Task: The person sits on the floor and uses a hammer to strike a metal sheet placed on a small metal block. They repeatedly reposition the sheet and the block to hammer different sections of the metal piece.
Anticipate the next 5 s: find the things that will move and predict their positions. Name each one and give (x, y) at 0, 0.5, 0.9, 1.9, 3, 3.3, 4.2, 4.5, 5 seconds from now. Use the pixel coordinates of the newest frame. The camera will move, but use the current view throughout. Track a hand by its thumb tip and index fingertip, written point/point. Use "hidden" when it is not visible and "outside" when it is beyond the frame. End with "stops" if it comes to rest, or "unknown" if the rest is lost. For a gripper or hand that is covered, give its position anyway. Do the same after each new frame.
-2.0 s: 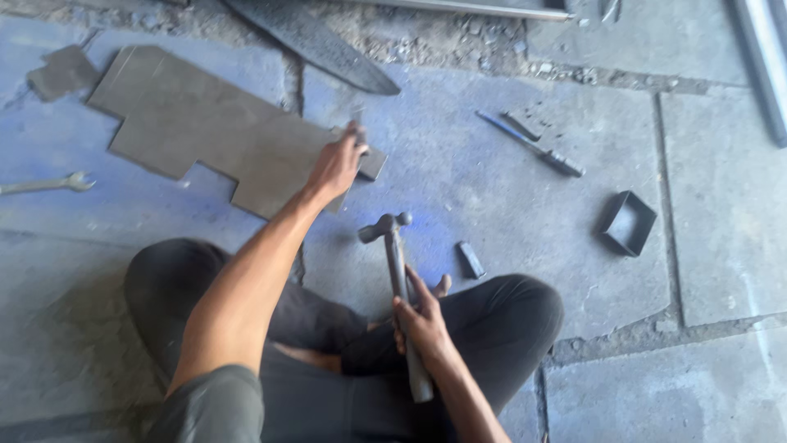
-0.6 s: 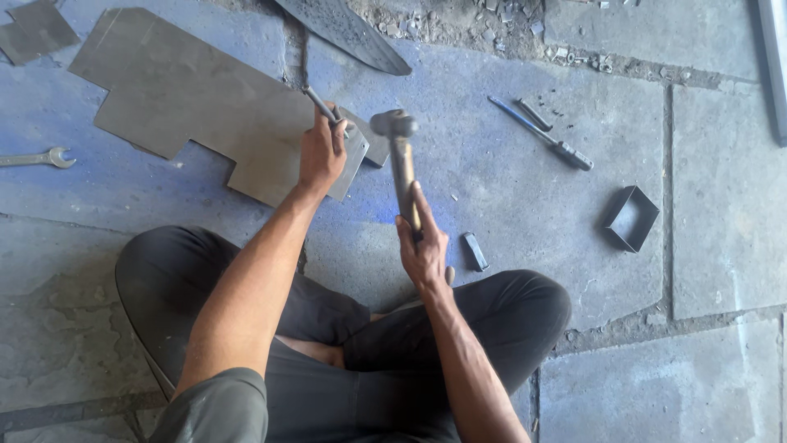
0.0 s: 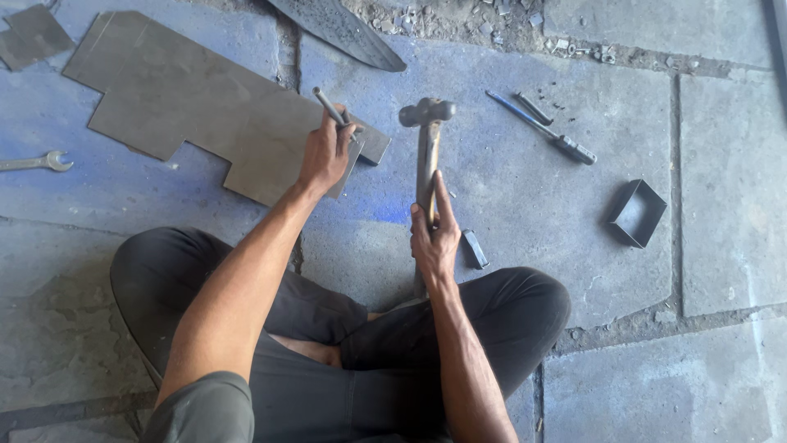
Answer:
ball-peen hammer: (427, 178) (429, 180) (419, 179) (415, 181) (415, 190) (456, 250) (435, 240) (419, 190) (396, 179)
thin metal punch: (334, 113) (355, 134) (329, 149) (305, 140) (319, 170) (339, 192) (365, 114) (319, 109) (317, 111)
large notched metal sheet: (203, 108) (195, 108) (192, 118) (193, 114) (196, 119) (202, 125) (226, 108) (215, 96) (213, 93)
left hand: (351, 125)/(346, 114) (349, 150)/(349, 135) (337, 170)/(336, 156) (316, 161)/(318, 156) (327, 184)/(325, 178) (338, 192)/(338, 190) (371, 129)/(368, 114) (335, 118)/(328, 107) (334, 115)/(327, 107)
right hand: (414, 207)/(441, 175) (416, 205)/(446, 172) (409, 213)/(435, 175) (406, 212)/(431, 175) (405, 222)/(429, 181) (453, 307)/(473, 255) (430, 277)/(449, 231) (415, 232)/(436, 187) (393, 215)/(407, 180)

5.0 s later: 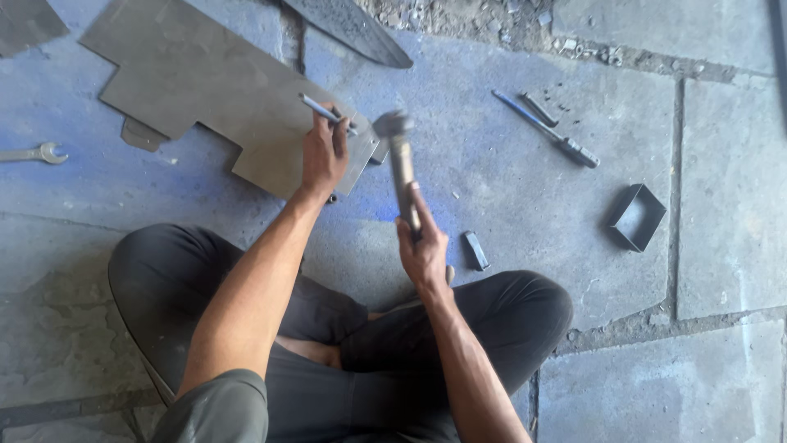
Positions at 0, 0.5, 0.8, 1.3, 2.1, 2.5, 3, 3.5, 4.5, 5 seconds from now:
ball-peen hammer: (405, 185) (416, 199) (428, 205) (425, 204) (427, 202) (435, 222) (423, 248) (412, 262) (456, 248) (416, 194)
thin metal punch: (327, 113) (260, 118) (248, 192) (236, 194) (278, 176) (332, 180) (347, 191) (342, 191) (338, 108) (323, 106)
large notched metal sheet: (221, 92) (220, 95) (239, 94) (229, 98) (228, 103) (230, 108) (229, 101) (229, 105) (237, 107) (225, 91)
left hand: (344, 118)/(337, 109) (295, 133)/(290, 132) (274, 189)/(274, 202) (262, 191)/(257, 199) (292, 178)/(278, 166) (336, 185)/(336, 172) (348, 193)/(349, 185) (349, 195)/(352, 182) (360, 115)/(354, 110) (350, 109)/(341, 108)
right hand: (401, 220)/(416, 186) (408, 215)/(429, 182) (419, 213)/(442, 183) (417, 214)/(440, 184) (416, 215)/(438, 184) (432, 252)/(457, 207) (433, 306)/(442, 248) (421, 305)/(424, 253) (446, 280)/(470, 234) (411, 226)/(431, 194)

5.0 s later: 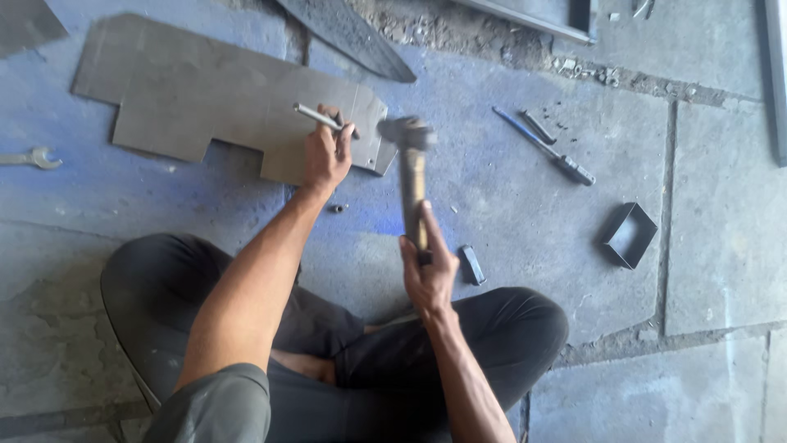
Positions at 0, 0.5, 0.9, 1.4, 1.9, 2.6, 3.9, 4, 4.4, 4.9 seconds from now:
ball-peen hammer: (416, 207) (400, 209) (395, 208) (432, 219) (436, 220) (424, 216) (421, 215) (420, 215) (426, 216) (428, 223)
thin metal punch: (325, 119) (329, 120) (331, 122) (262, 184) (235, 131) (278, 152) (247, 229) (248, 231) (282, 197) (278, 197)
large notched metal sheet: (228, 103) (226, 102) (220, 103) (236, 99) (280, 77) (206, 41) (216, 122) (214, 123) stops
left hand: (351, 123)/(342, 121) (349, 125)/(342, 120) (353, 127)/(339, 109) (282, 184)/(283, 178) (283, 157)/(267, 164) (290, 159)/(279, 180) (272, 237)/(263, 242) (270, 238)/(260, 244) (283, 198)/(270, 189) (286, 195)/(269, 184)
right hand: (410, 238)/(430, 207) (396, 243)/(411, 209) (391, 243)/(406, 207) (425, 222)/(444, 198) (420, 231)/(450, 211) (410, 228)/(439, 207) (405, 229)/(436, 205) (407, 234)/(436, 208) (413, 226)/(417, 218) (415, 225)/(418, 214)

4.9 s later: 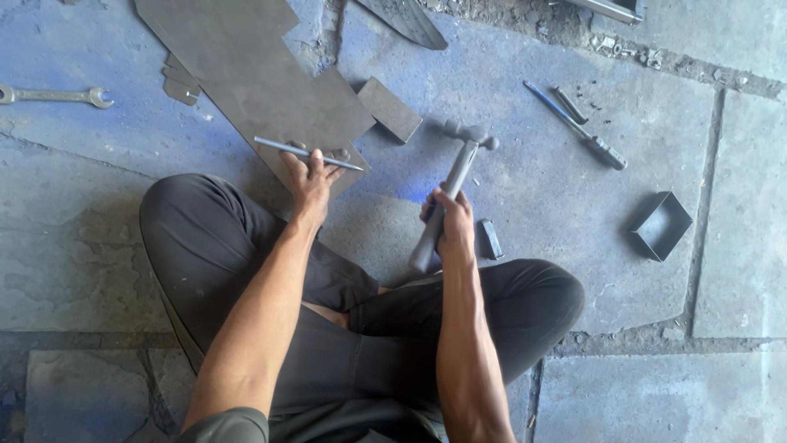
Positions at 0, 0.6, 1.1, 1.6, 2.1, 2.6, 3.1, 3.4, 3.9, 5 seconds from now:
ball-peen hammer: (450, 191) (443, 219) (429, 226) (471, 258) (463, 228) (424, 155) (420, 162) (424, 168) (435, 193) (439, 193)
thin metal punch: (309, 154) (374, 162) (369, 159) (370, 187) (390, 76) (355, 82) (358, 88) (356, 81) (300, 159) (298, 144)
large notched metal sheet: (252, 76) (247, 76) (253, 75) (261, 70) (266, 60) (256, 49) (252, 50) (250, 53) (252, 62) (251, 55)
left hand: (316, 152)/(301, 141) (371, 168)/(372, 159) (372, 173)/(386, 157) (368, 178)/(377, 178) (396, 82)/(394, 72) (371, 83)/(363, 76) (376, 90)/(370, 87) (372, 85)/(362, 67) (320, 150)/(318, 162) (321, 145)/(320, 157)
right hand: (437, 190)/(441, 181) (441, 257)/(462, 198) (439, 279)/(450, 233) (457, 282)/(485, 236) (448, 255)/(483, 207) (414, 178)/(440, 140) (414, 179)/(436, 143) (416, 183)/(441, 150) (436, 186)/(450, 166) (462, 183)/(470, 168)

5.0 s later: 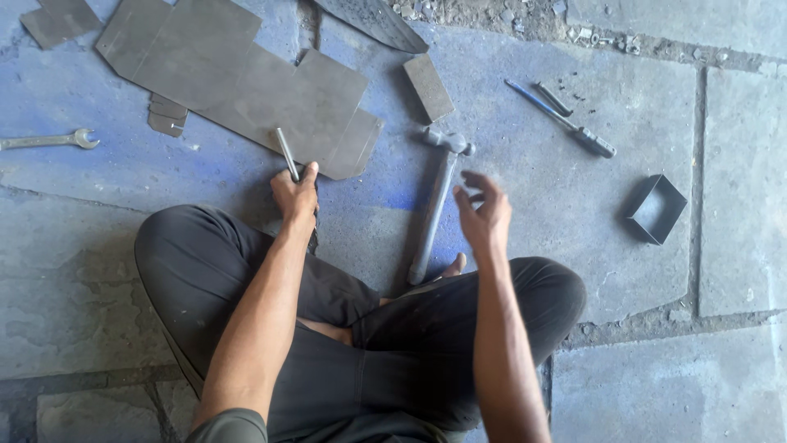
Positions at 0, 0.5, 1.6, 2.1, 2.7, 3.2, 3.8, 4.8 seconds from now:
ball-peen hammer: (437, 199) (437, 199) (446, 206) (550, 229) (555, 240) (469, 230) (546, 155) (498, 136)
thin metal punch: (291, 164) (295, 164) (311, 144) (362, 158) (367, 165) (369, 193) (399, 62) (400, 144)
large notched metal sheet: (236, 81) (240, 83) (236, 76) (233, 80) (238, 88) (244, 85) (284, 105) (269, 105)
left hand: (315, 163)/(314, 174) (319, 164)/(316, 174) (327, 153)/(310, 135) (358, 161)/(361, 161) (362, 168)/(368, 158) (358, 182)/(366, 175) (396, 93)/(391, 74) (396, 150)/(394, 139)
right hand: (458, 190)/(464, 174) (450, 195)/(456, 179) (434, 206)/(436, 194) (492, 272)/(541, 223) (489, 283)/(520, 244) (454, 255)/(475, 201) (524, 195)/(556, 141) (488, 170)/(510, 136)

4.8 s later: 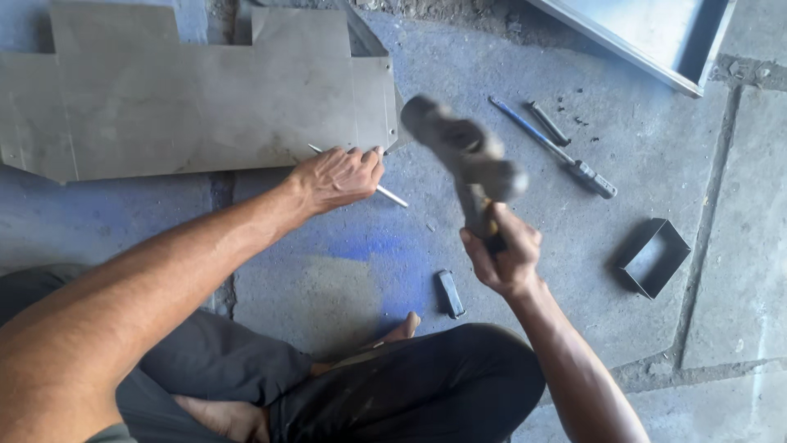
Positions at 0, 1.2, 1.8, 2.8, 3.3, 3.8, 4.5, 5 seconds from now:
ball-peen hammer: (480, 203) (496, 204) (516, 217) stops
thin metal punch: (359, 177) (341, 256) (342, 289) stops
large notched metal sheet: (197, 105) (223, 44) (168, 54) (248, 127) (237, 175) stops
small metal nut: hidden (303, 193) (303, 193) (477, 211) (463, 188) (432, 210) (457, 189) (457, 189)
left hand: (366, 166)/(364, 152) (331, 254)/(343, 237) (276, 185)/(285, 174) (323, 195)/(319, 190) outside (102, 226)/(74, 179) (89, 201)/(66, 179) (100, 199)/(80, 172)
right hand: (467, 229)/(498, 199) (492, 187)/(496, 172) (359, 145)/(357, 120) (477, 192)/(486, 169) (444, 185)/(448, 165) (415, 209)/(419, 185) (411, 213)/(413, 186) (414, 218)/(416, 190)

